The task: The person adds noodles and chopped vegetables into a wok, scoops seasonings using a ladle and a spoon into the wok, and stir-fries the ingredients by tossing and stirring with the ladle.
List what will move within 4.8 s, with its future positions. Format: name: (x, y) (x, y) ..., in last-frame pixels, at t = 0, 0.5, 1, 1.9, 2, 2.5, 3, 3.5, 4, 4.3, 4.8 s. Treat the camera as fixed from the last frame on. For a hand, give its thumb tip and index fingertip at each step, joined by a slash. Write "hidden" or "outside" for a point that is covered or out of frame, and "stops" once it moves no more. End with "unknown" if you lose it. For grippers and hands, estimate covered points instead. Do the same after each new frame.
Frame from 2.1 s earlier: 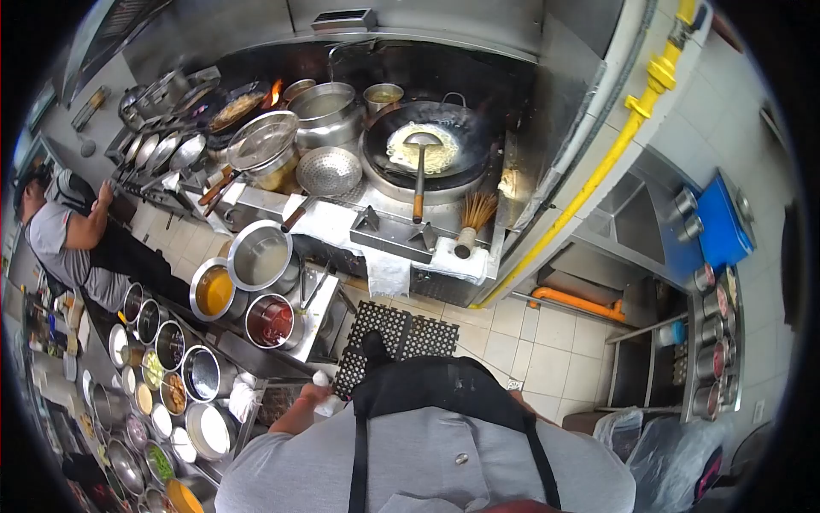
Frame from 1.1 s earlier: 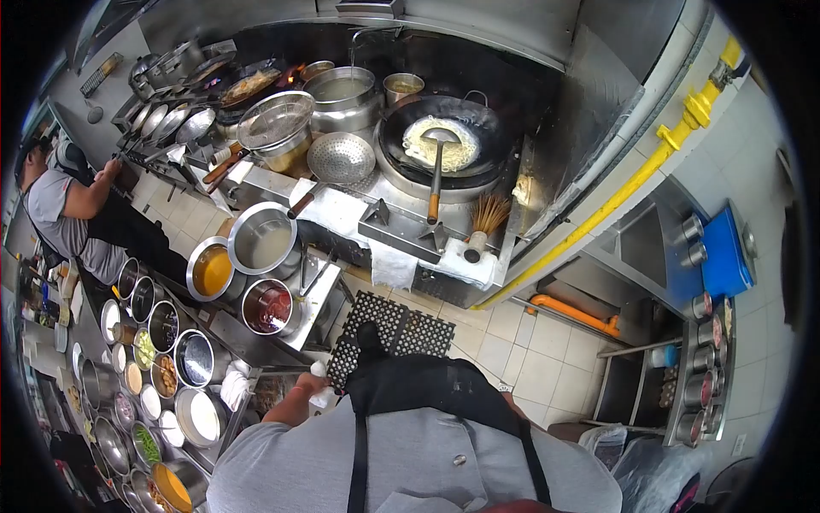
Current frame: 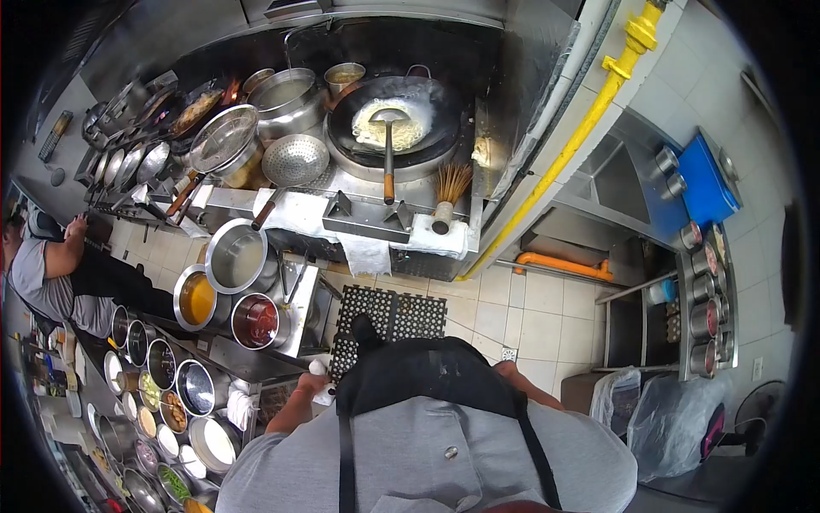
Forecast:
long steel ladle with wooden grip: (388, 145) (388, 145) (388, 145) (388, 145) (388, 145) (388, 145) (388, 145) (388, 145) (390, 120) (387, 121) (395, 135)
bunched white cloth: (320, 381) (319, 382) (319, 381) (322, 381) (323, 382) (320, 384) (323, 383) (314, 322) (301, 244) (303, 209) (303, 206)
left hand: (331, 384)/(321, 380) (329, 380)/(318, 381) (329, 376)/(319, 379) (331, 381)/(320, 380) (331, 379)/(321, 380) (328, 379)/(318, 384) (330, 383)/(320, 383) (320, 321)/(314, 316) (305, 240)/(306, 240) (306, 208)/(308, 206) (310, 203)/(310, 201)
right hand: (489, 367)/(491, 377) (484, 371)/(488, 375) (482, 371)/(487, 376) (485, 369)/(485, 372) (487, 372)/(486, 371) (479, 354)/(483, 362) (483, 371)/(486, 375) (371, 176)/(383, 161) (393, 141)/(395, 142) (387, 147)/(390, 149) (396, 154)/(399, 150)

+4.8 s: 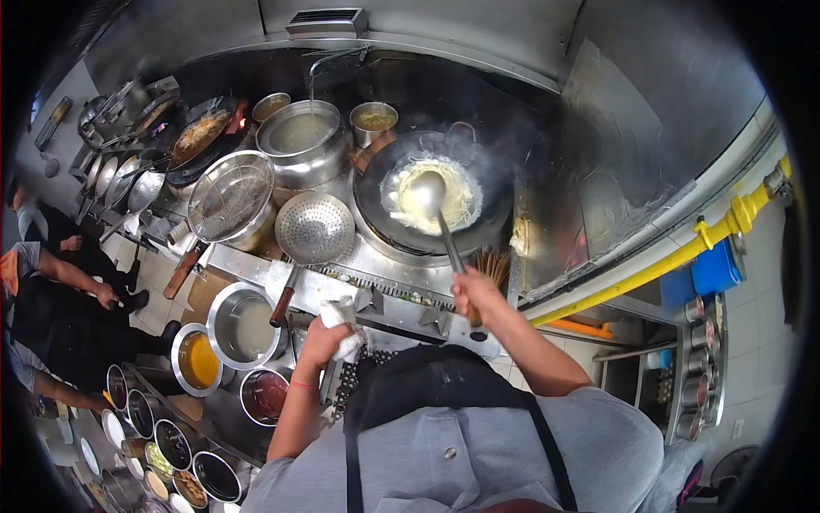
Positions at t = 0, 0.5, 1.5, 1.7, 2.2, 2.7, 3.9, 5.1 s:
long steel ladle with wooden grip: (445, 231) (453, 183) (450, 224) (439, 203) (460, 223) (449, 228) (450, 227) (439, 226)
bunched white cloth: (342, 327) (342, 330) (342, 326) (346, 326) (349, 329) (345, 332) (358, 332) (355, 329)
left hand: (351, 326)/(349, 318) (349, 331)/(346, 319) (353, 327)/(350, 314) (356, 327)/(353, 314) (358, 328)/(356, 317) (358, 332)/(355, 320) (367, 332)/(363, 319) (364, 325)/(364, 317)
right hand: (453, 271)/(453, 261) (466, 237)/(470, 216) (470, 269)/(468, 250) (478, 255)/(474, 222) (496, 283)/(494, 255) (455, 267)/(461, 247) (464, 267)/(463, 257) (454, 270)/(460, 251)

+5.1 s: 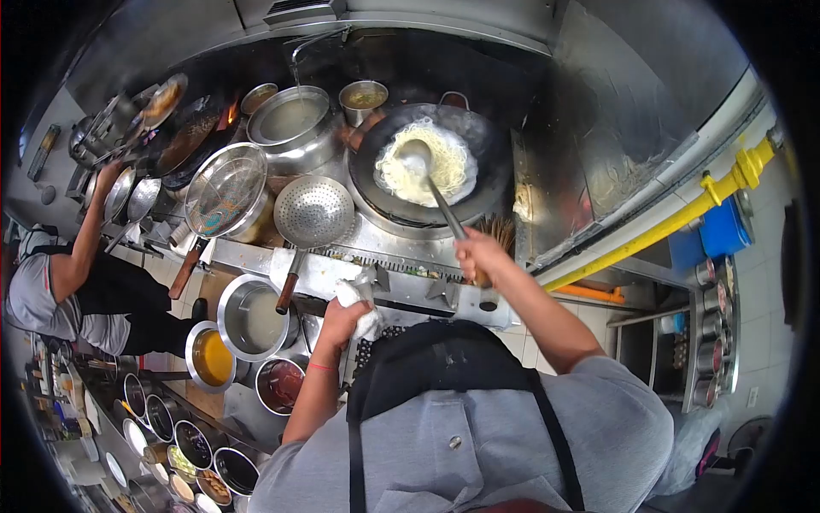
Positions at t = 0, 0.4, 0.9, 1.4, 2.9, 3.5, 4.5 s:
long steel ladle with wooden grip: (438, 196) (450, 189) (442, 194) (455, 195) (337, 138) hidden (397, 163)
black wok: (428, 164) (428, 164) (428, 164) (432, 162) (363, 233) (329, 207) (381, 189)
bunched white cloth: (360, 308) (356, 313) (358, 299) (383, 248) (378, 316) (341, 307) (398, 275)
pale noodles: (427, 167) (427, 167) (427, 167) (427, 167) (332, 226) (314, 217) (314, 217)
left hand: (368, 303)/(368, 295) (365, 310)/(365, 302) (368, 298)/(366, 289) (376, 226)/(393, 230) (370, 296)/(372, 300) (328, 282)/(337, 283) (394, 258)/(401, 259)
right hand: (456, 239)/(461, 219) (474, 233)/(476, 212) (464, 245)/(463, 227) (464, 251)/(471, 225) (392, 123)/(368, 115) (323, 75)/(318, 73) (433, 207)/(438, 181)

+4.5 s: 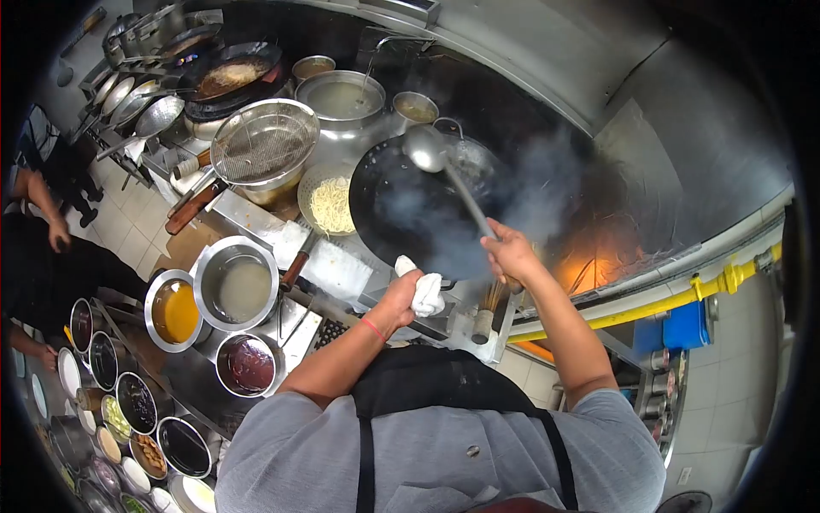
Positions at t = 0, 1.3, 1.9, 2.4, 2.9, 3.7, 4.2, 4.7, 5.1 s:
long steel ladle with wooden grip: (461, 189) (414, 197) (408, 186) (464, 166) (235, 326) (192, 342) (491, 242) (488, 243) (471, 247)
black wok: (429, 205) (433, 200) (436, 193) (453, 193) stops
bunched white cloth: (424, 290) (418, 288) (431, 277) (445, 255) (358, 382) (269, 464) (356, 282) (357, 272) (357, 272)
left hand: (425, 273)/(433, 276) (421, 271)/(429, 274) (430, 260)/(440, 265) (448, 240)/(454, 244) (365, 373)/(366, 366) (262, 459)/(263, 446) (366, 283)/(350, 280) (349, 363)/(340, 349) (104, 491)/(99, 490)
right hand: (483, 240)/(489, 218) (452, 258)/(452, 239) (449, 259)/(448, 236) (494, 262)/(497, 226) (306, 348)/(284, 321) (238, 336)/(251, 342) (533, 295)/(513, 279) (507, 293)/(507, 269) (496, 292)/(498, 257)

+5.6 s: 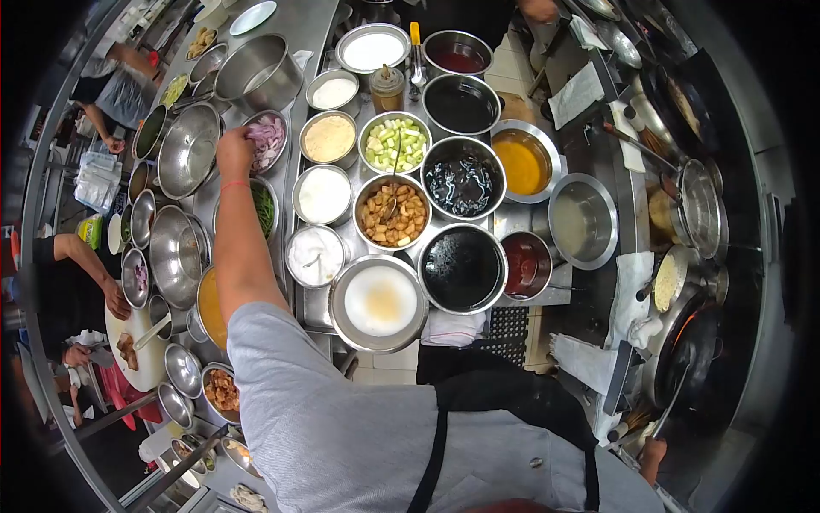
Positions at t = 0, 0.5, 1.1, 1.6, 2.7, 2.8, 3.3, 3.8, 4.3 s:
long steel ladle with wooden grip: (673, 400) (681, 397) (685, 419) (652, 454) (657, 430) (655, 421) (658, 427) (648, 453) (656, 449)
black wok: (692, 355) (692, 355) (686, 363) (667, 385) (675, 368) stops
handful of sliced red onion: (256, 136) (603, 271) (658, 396) stops
steel bowl of pale meat and shrimp: (241, 458) hidden hidden hidden (250, 442) (251, 454) (239, 481) stops
steel vegetable bowl: (267, 451) (267, 451) (267, 451) (267, 451) (267, 451) (267, 451) (267, 451) (260, 455) (499, 455)
chopped cabbage and carrots: (271, 456) (271, 456) (271, 456) (271, 456) (271, 456) (271, 456) (271, 456) (260, 454) (488, 447)
left hand: (251, 138)/(248, 128) (620, 293)/(623, 280) (669, 404)/(664, 396) (638, 447)/(641, 440) (249, 462)/(252, 463) (243, 474)/(248, 473) (244, 498)/(247, 497) (275, 456)/(272, 451) (473, 475)/(471, 452)
right hand: (649, 435)/(653, 439) (660, 429)/(661, 438) (658, 450)/(668, 441) (622, 490)/(637, 478) (638, 453)/(644, 440) (641, 442)/(649, 430) (635, 446)/(641, 434) (621, 479)/(635, 466) (625, 489)/(638, 474)

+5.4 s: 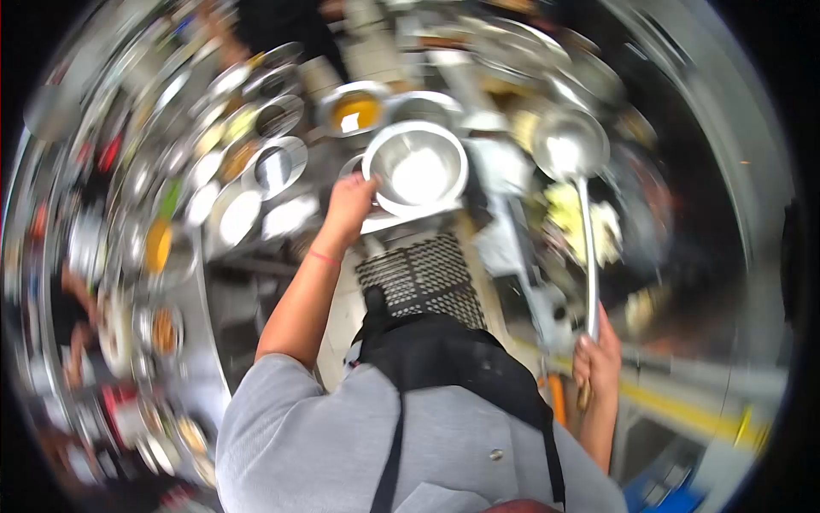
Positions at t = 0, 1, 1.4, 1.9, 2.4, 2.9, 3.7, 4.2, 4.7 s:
long steel ladle with wooden grip: (587, 224) (275, 72) (265, 66) (265, 56) (571, 180) (672, 232) (436, 130) (428, 122) (606, 167)
black wok: (592, 218) (592, 218) (592, 218) (592, 218) (584, 223) (626, 203) stops
steel vegetable bowl: (415, 168) (140, 329) (140, 328) (140, 328) (140, 328) (140, 328) (140, 328) (140, 328) hidden
left hand: (375, 182)/(378, 192) (144, 345)/(150, 344) (127, 325)/(129, 328) (145, 252)/(142, 249) (521, 264)/(534, 245) (618, 255)/(608, 248) (372, 204)/(372, 197) (336, 201)/(338, 192) (484, 216)/(491, 203)
right hand: (580, 336)/(593, 300) (304, 103)/(310, 93) (272, 83)/(281, 72) (285, 58)/(288, 62) (571, 267)/(572, 241) (649, 302)/(659, 287) (439, 166)/(445, 149) (444, 150)/(448, 158) (630, 228)/(612, 210)

